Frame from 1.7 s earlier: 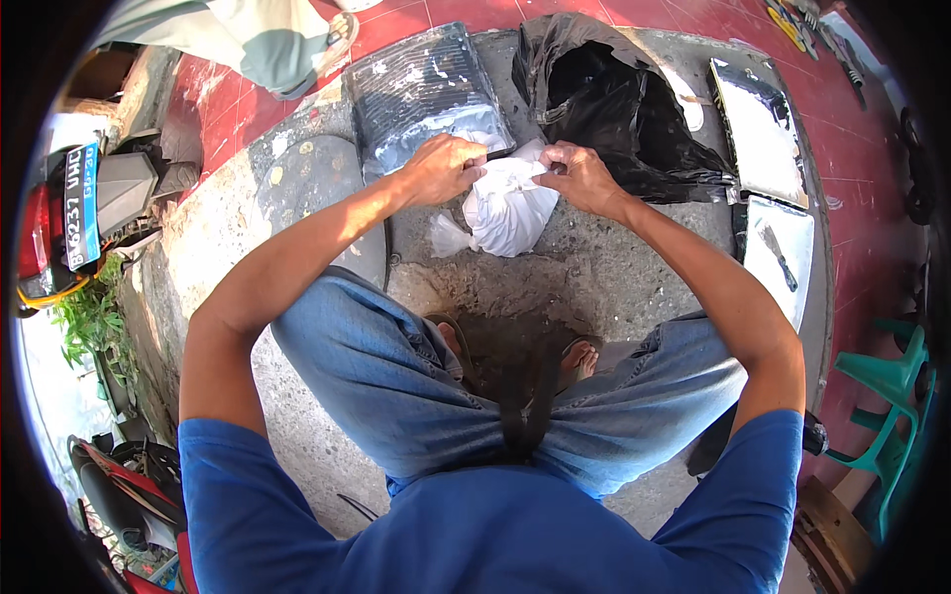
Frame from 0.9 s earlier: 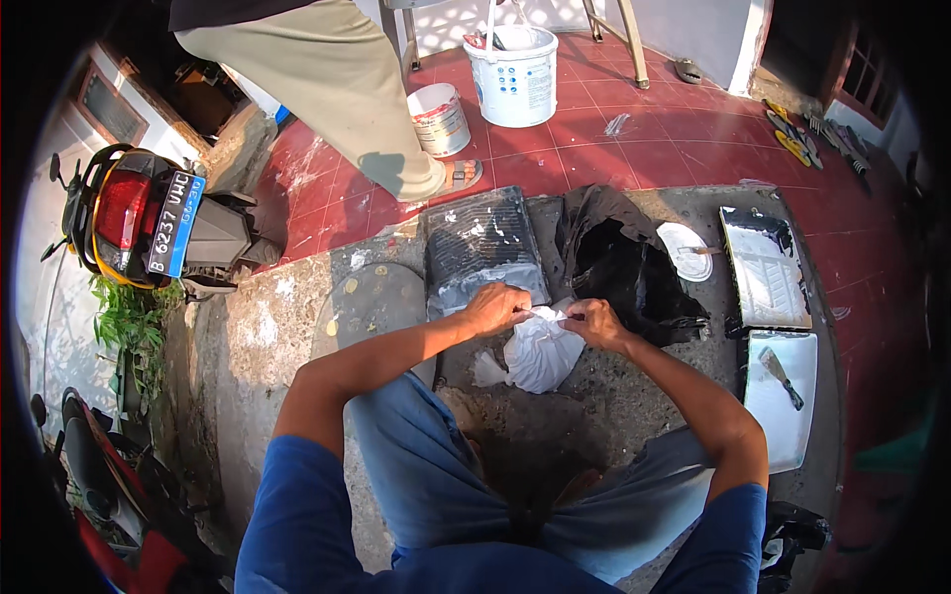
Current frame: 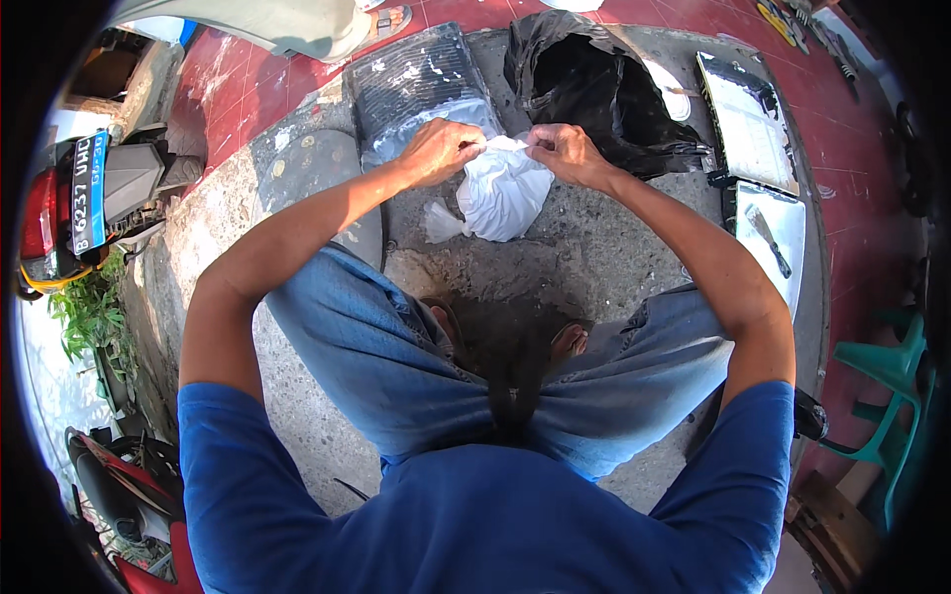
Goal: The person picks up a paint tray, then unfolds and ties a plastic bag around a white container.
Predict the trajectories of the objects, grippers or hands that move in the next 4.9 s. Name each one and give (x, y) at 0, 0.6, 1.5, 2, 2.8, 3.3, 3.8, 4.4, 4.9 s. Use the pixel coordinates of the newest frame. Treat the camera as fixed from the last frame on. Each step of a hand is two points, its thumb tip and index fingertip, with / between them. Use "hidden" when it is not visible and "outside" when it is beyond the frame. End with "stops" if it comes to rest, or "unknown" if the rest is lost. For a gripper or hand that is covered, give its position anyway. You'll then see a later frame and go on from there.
left hand: (481, 148)/(475, 148) (484, 164)/(479, 162) (490, 148)/(489, 146) (490, 147)/(487, 145) (494, 151)/(489, 149) (498, 147)/(489, 150) (501, 148)/(493, 149) (502, 152)/(492, 153) (510, 159)/(508, 158)
right hand: (530, 152)/(531, 147) (540, 164)/(538, 157) (535, 150)/(532, 144) (532, 155)/(529, 146) (527, 164)/(534, 154) (538, 154)/(541, 149) (541, 151)/(544, 149) (537, 159)/(539, 154) (540, 171)/(545, 168)

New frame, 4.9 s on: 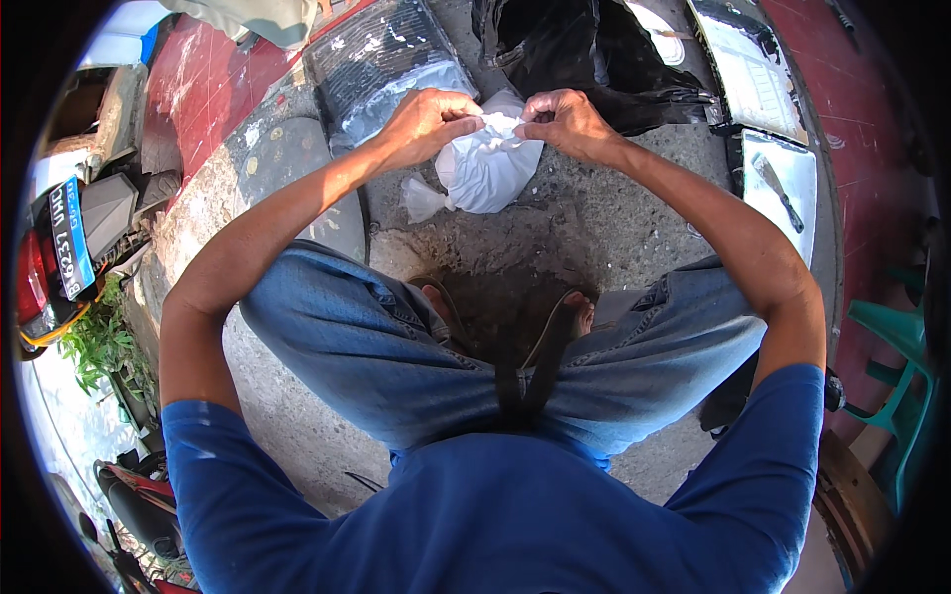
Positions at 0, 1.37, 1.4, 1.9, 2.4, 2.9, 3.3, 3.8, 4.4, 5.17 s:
white plastic bag: (489, 162) (488, 164) (487, 164) (493, 164) (484, 168) (481, 166) (485, 164) (487, 164) (517, 177) (612, 185)
left hand: (483, 124)/(481, 123) (488, 126)/(475, 127) (488, 128)/(475, 129) (493, 125)/(484, 126) (490, 134)/(478, 132) (493, 131)/(484, 129) (487, 127)/(481, 126) (482, 128)/(466, 130) (512, 130)/(510, 131) (621, 129)/(616, 127)
right hand: (520, 132)/(526, 128) (519, 129)/(530, 122) (519, 129)/(530, 122) (518, 120)/(522, 116) (525, 137)/(536, 132) (533, 137)/(542, 132) (529, 122)/(528, 105) (523, 130)/(526, 125) (587, 135)/(592, 139) (664, 159)/(665, 163)

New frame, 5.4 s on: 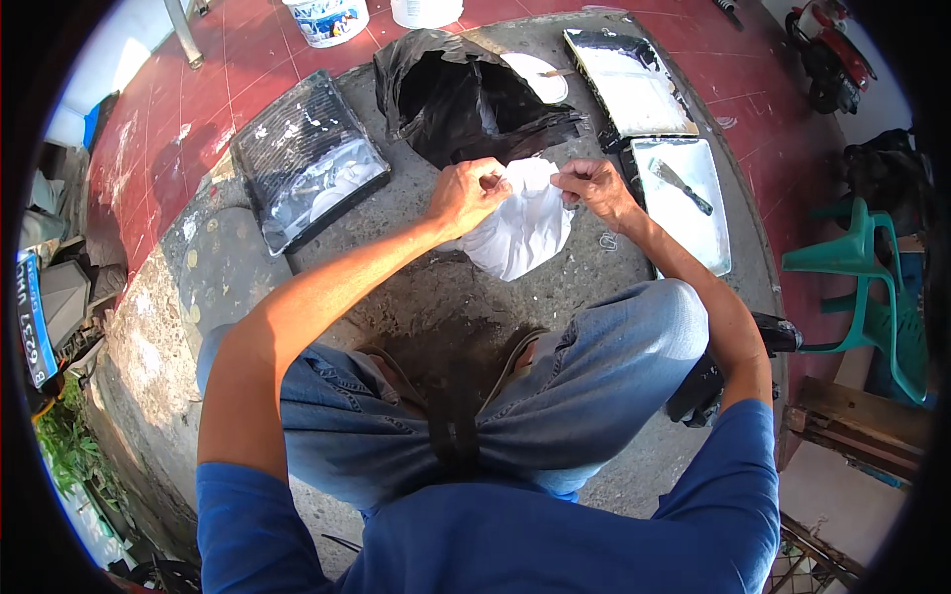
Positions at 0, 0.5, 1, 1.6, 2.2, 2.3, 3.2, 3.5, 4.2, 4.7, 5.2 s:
thin white string: (608, 241) (608, 241) (608, 241) (612, 240) (595, 197) (592, 199) (570, 217) (588, 214) (575, 215) (576, 204) (551, 198)
left hand: (508, 184)/(501, 181) (545, 213)/(538, 190) (554, 212)/(546, 195) (551, 213)/(542, 205) (549, 214)/(541, 210) (546, 216)/(540, 215) (556, 232)/(554, 222) (551, 227)/(550, 220) (549, 225)/(547, 218) (546, 217)/(541, 211) (540, 217)/(534, 212)
right hand: (554, 181)/(556, 187) (554, 198)/(555, 198) (634, 227)/(639, 221) (611, 245)/(615, 242) (605, 201)/(607, 199) (602, 201)/(604, 199) (585, 216)/(587, 219) (629, 210)/(627, 215) (587, 229)/(584, 212) (594, 202)/(591, 200) (560, 168)/(558, 164)

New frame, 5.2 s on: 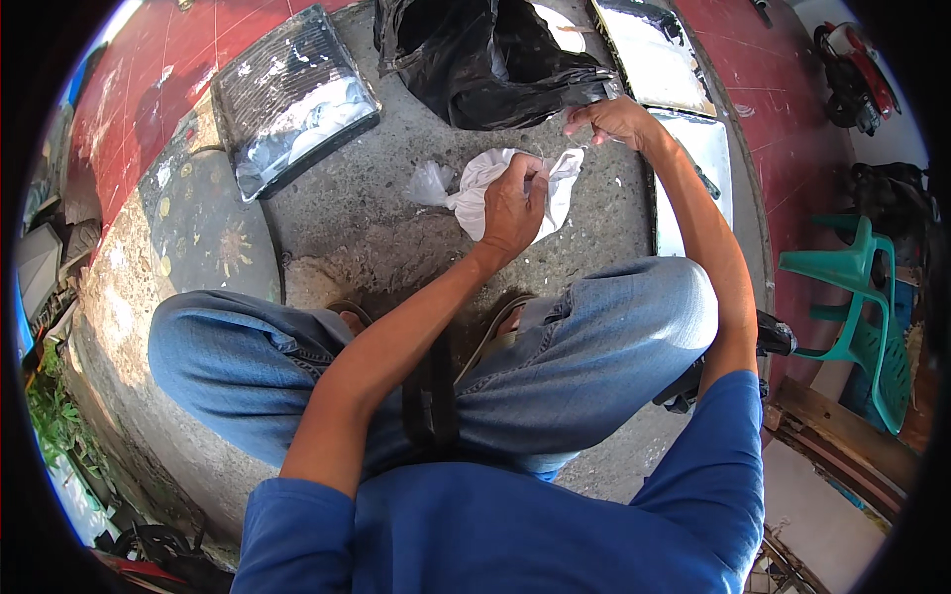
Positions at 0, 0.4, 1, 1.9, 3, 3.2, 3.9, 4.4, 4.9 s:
thin white string: (562, 157) (528, 151) (537, 153) hidden (557, 176) (555, 174) (556, 172) (552, 173) (545, 175)
right hand: (571, 126)/(568, 122) (531, 136)/(532, 141) (556, 130)/(554, 128) (553, 201)/(546, 198) (564, 163)/(577, 167) (556, 160)/(568, 163) (580, 149)/(574, 143) (573, 148)/(565, 138) (547, 169)/(545, 161)

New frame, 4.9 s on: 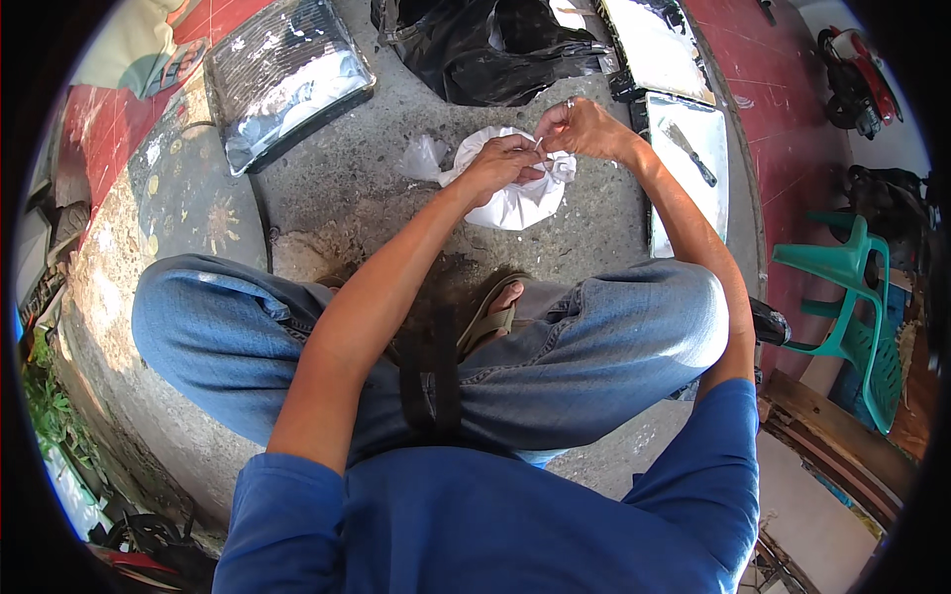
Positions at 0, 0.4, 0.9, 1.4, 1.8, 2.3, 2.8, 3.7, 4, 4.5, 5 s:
thin white string: (541, 151) (539, 154) (540, 155) (546, 171) (544, 173) (552, 183) (574, 181) (556, 159) (558, 163) (558, 162) hidden
left hand: (542, 153)/(543, 156) (542, 155)/(544, 156) (544, 153)/(544, 154) (546, 154)/(548, 152) (545, 155)/(546, 153) (540, 148)/(540, 147) (562, 163)/(561, 167) (549, 165)/(549, 170) (551, 168)/(551, 165) (555, 167)/(554, 165) (545, 164)/(536, 157)
right hand: (543, 145)/(542, 137) (536, 152)/(538, 139) (544, 144)/(540, 136) (551, 196)/(539, 186) (539, 207)/(535, 194) (569, 214)/(563, 209) (585, 177)/(578, 178) (563, 158)/(561, 154) (564, 161)/(563, 165) (566, 163)/(557, 165) (563, 164)/(549, 161)

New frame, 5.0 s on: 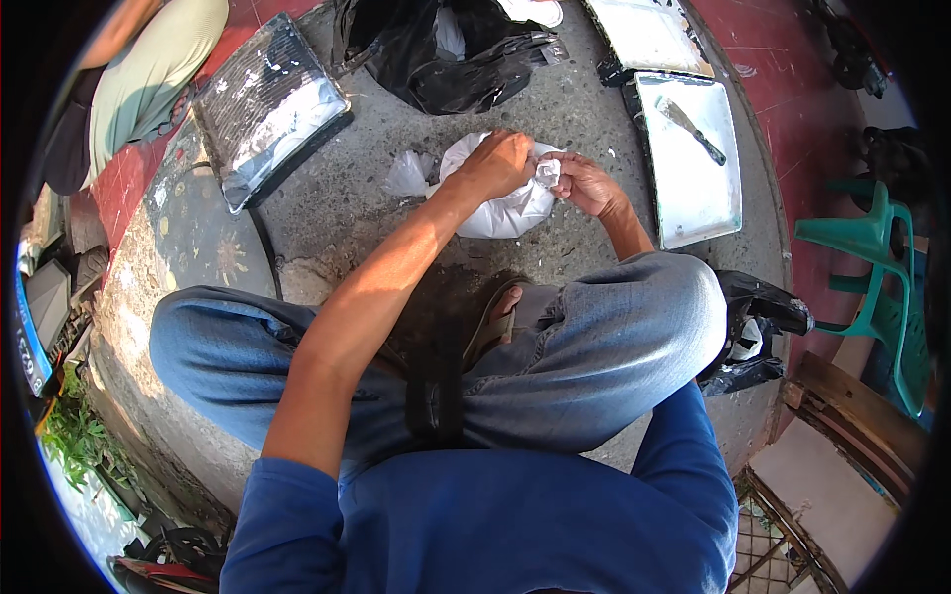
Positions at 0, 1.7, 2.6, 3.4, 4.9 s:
left hand: (530, 164)/(521, 158) (526, 159)/(528, 153) (518, 173)/(503, 159) (323, 184)/(316, 183) (239, 188)/(238, 185)
right hand: (551, 162)/(537, 160) (557, 159)/(542, 158) (584, 164)/(585, 161) (613, 42)/(629, 55) (495, 109)/(492, 99)

